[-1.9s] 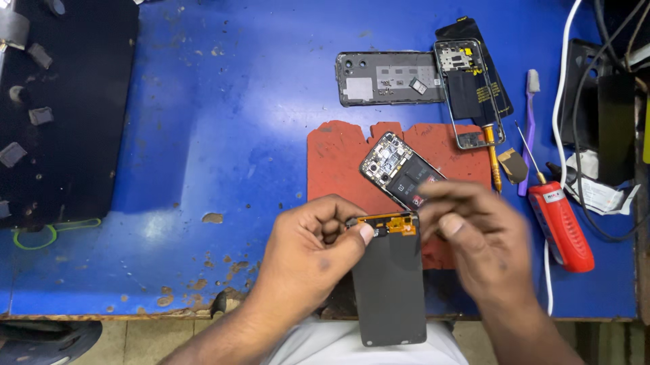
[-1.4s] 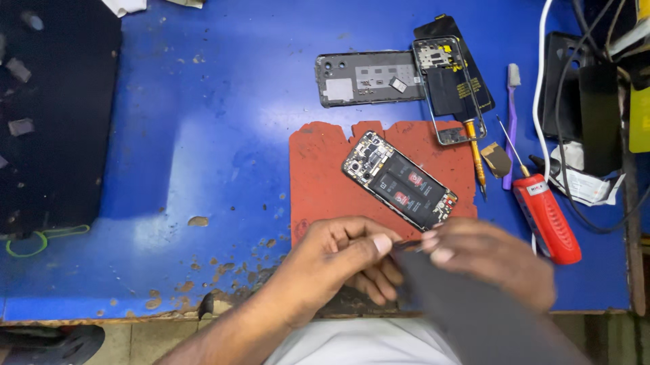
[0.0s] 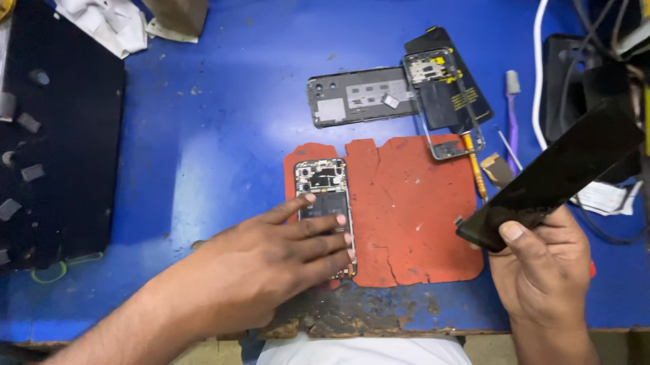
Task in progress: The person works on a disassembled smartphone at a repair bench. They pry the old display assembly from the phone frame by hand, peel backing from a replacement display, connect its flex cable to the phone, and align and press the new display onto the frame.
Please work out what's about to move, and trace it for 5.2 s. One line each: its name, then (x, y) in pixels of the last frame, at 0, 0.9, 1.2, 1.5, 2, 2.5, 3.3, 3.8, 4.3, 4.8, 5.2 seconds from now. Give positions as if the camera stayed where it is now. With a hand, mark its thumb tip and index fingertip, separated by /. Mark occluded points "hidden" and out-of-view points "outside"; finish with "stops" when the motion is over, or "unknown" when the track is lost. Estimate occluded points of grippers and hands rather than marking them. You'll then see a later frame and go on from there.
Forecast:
black phone display panel: (554, 173) (404, 211) (383, 215) (390, 212) (388, 214) (385, 214) (380, 216) (379, 214) (373, 208) stops
left hand: (299, 278)/(344, 249) (316, 236)/(322, 189) (310, 284)/(319, 257) (322, 297)/(333, 274) (335, 302)/(346, 280) (332, 303)/(343, 276) (334, 305)/(343, 278) (335, 304)/(342, 281) (317, 292)/(328, 263) (276, 203)/(288, 146) (289, 184)/(297, 146)
right hand: (507, 226)/(508, 208) (403, 259)/(409, 205) (386, 261)/(396, 196) (392, 259)/(404, 192) (395, 258)/(406, 191) (393, 259)/(408, 192) (391, 262)/(407, 195) (396, 258)/(407, 205) (366, 255)/(372, 222) (296, 284)/(307, 230) (293, 282)/(311, 224)

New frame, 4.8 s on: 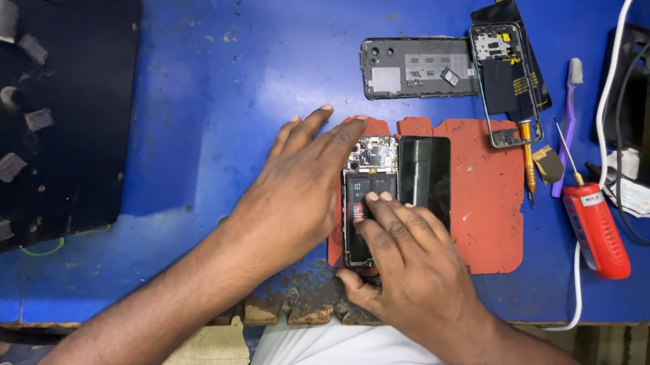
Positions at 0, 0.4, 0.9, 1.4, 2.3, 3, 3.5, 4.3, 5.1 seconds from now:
open phone body with exposed battery and circuit board: (370, 201) (370, 201) (387, 205) (395, 207) (393, 192) stops
left hand: (328, 182)/(354, 119) (349, 162)/(365, 120) (356, 179)/(378, 154) (369, 171)/(391, 164) (368, 176)/(386, 169) (367, 180)/(383, 169) (368, 175)/(390, 169) stops
right hand: (344, 271)/(365, 216) (340, 268)/(370, 209) (376, 280)/(394, 207) (391, 284)/(401, 208) (372, 261)/(390, 202) stops

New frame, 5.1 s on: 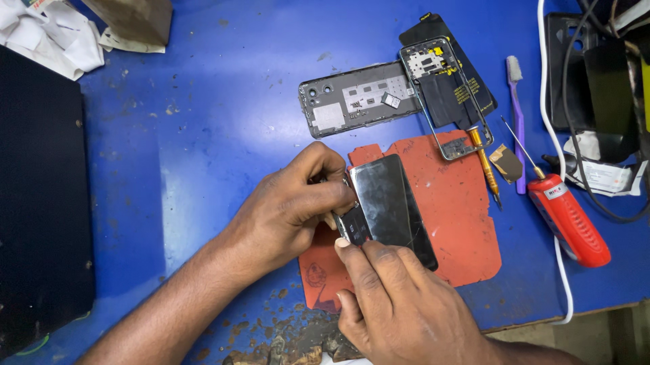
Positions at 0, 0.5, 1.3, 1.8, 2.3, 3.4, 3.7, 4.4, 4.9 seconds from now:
black phone display panel: (394, 215) (394, 215) (394, 215) (394, 215) (394, 215) (398, 226) (404, 227) (443, 286) (473, 359)
open phone body with exposed battery and circuit board: (352, 226) (353, 226) (353, 226) (353, 226) (353, 225) (348, 242) (357, 257) (343, 241) (343, 241)
right hand: (345, 296)/(352, 242) (345, 296)/(351, 241) (343, 295)/(352, 241) (344, 296)/(351, 241) (343, 296)/(347, 242) (410, 298)/(430, 229) (409, 296)/(429, 227) (450, 285)/(449, 272) (454, 316)/(458, 307)

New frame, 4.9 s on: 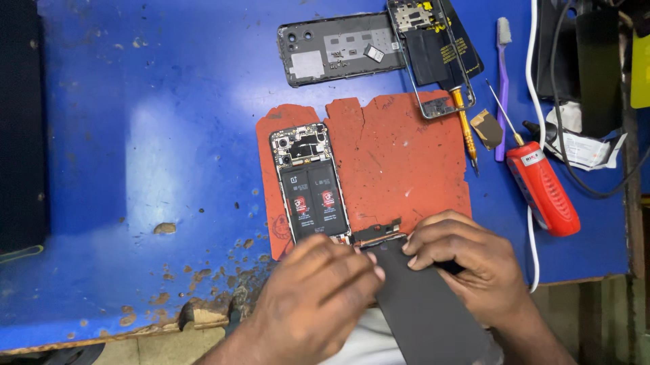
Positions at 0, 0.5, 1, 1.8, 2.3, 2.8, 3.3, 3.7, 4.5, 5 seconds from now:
black phone display panel: (427, 309) (404, 266) (364, 205) (375, 192) (375, 190) (374, 186) stops
left hand: (361, 300)/(375, 272) (343, 273)/(368, 250) (360, 237)/(351, 232) (362, 227)/(345, 224) (363, 226)/(341, 226) (362, 224)/(342, 217) (362, 223)/(335, 225) stops
right hand: (413, 271)/(418, 261) (419, 250)/(417, 229) (412, 219)/(399, 207) (403, 224)/(379, 196) (403, 221)/(381, 195) (393, 238)/(376, 198) (390, 228)/(386, 217) (386, 246)/(382, 211) (391, 245)/(386, 215) (392, 241)/(391, 219)

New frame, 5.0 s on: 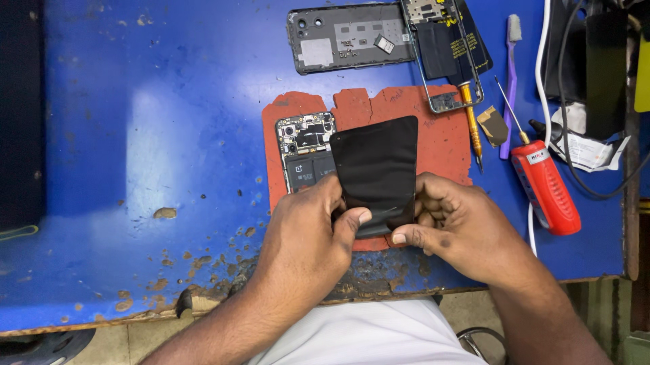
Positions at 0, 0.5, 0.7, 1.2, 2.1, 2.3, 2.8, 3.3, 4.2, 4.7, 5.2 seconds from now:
black phone display panel: (377, 177) (378, 178) (378, 178) (379, 177) (376, 170) (383, 173) (437, 268) (432, 302) (427, 227) (425, 216) (413, 188)
left hand: (364, 215)/(338, 217) (363, 214)/(337, 216) (364, 215)/(338, 217) (366, 216)/(338, 218) (366, 211)/(338, 206) (363, 215)/(343, 205) (343, 212)/(355, 203) (366, 229)/(362, 221) (355, 230)/(359, 226) (353, 228)/(361, 228) (341, 224)/(362, 216)
right hand: (394, 235)/(393, 213) (389, 236)/(383, 208) (389, 234)/(383, 210) (391, 233)/(380, 206) (390, 229)/(383, 201) (393, 221)/(392, 202) (415, 249)/(413, 234) (407, 259)/(411, 242) (412, 233)/(404, 210) (405, 229)/(400, 205) (411, 220)/(412, 197)

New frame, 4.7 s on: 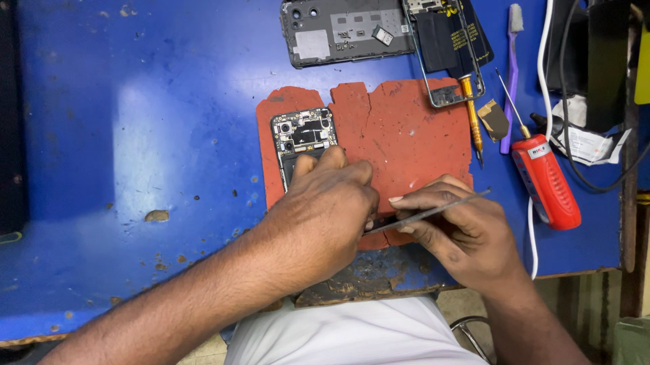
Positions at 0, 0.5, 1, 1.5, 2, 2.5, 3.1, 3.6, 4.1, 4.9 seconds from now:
black phone display panel: (425, 214) (412, 185) (387, 167) (380, 166) (373, 164) (372, 166) (370, 172) (370, 173) (371, 171) (431, 257)
open phone body with exposed battery and circuit board: (309, 171) (309, 171) (309, 171) (316, 185) (318, 187) (317, 185) (319, 188) (319, 189) (320, 188) (317, 184)
left hand: (352, 228)/(360, 228) (339, 224)/(360, 214) (337, 190)/(343, 97) (345, 145)/(370, 92) (335, 142)/(354, 94) (329, 140)/(350, 97) (331, 202)/(359, 107) (333, 201)/(356, 101) (336, 200)/(367, 97) (331, 200)/(370, 139)
right hand: (405, 228)/(400, 204) (410, 217)/(411, 194) (405, 210)/(410, 149) (390, 246)/(421, 143) (376, 239)/(407, 180) (382, 236)/(404, 199) (382, 246)/(403, 194) (382, 247)/(406, 192) (381, 248)/(408, 186) (411, 250)/(414, 230)

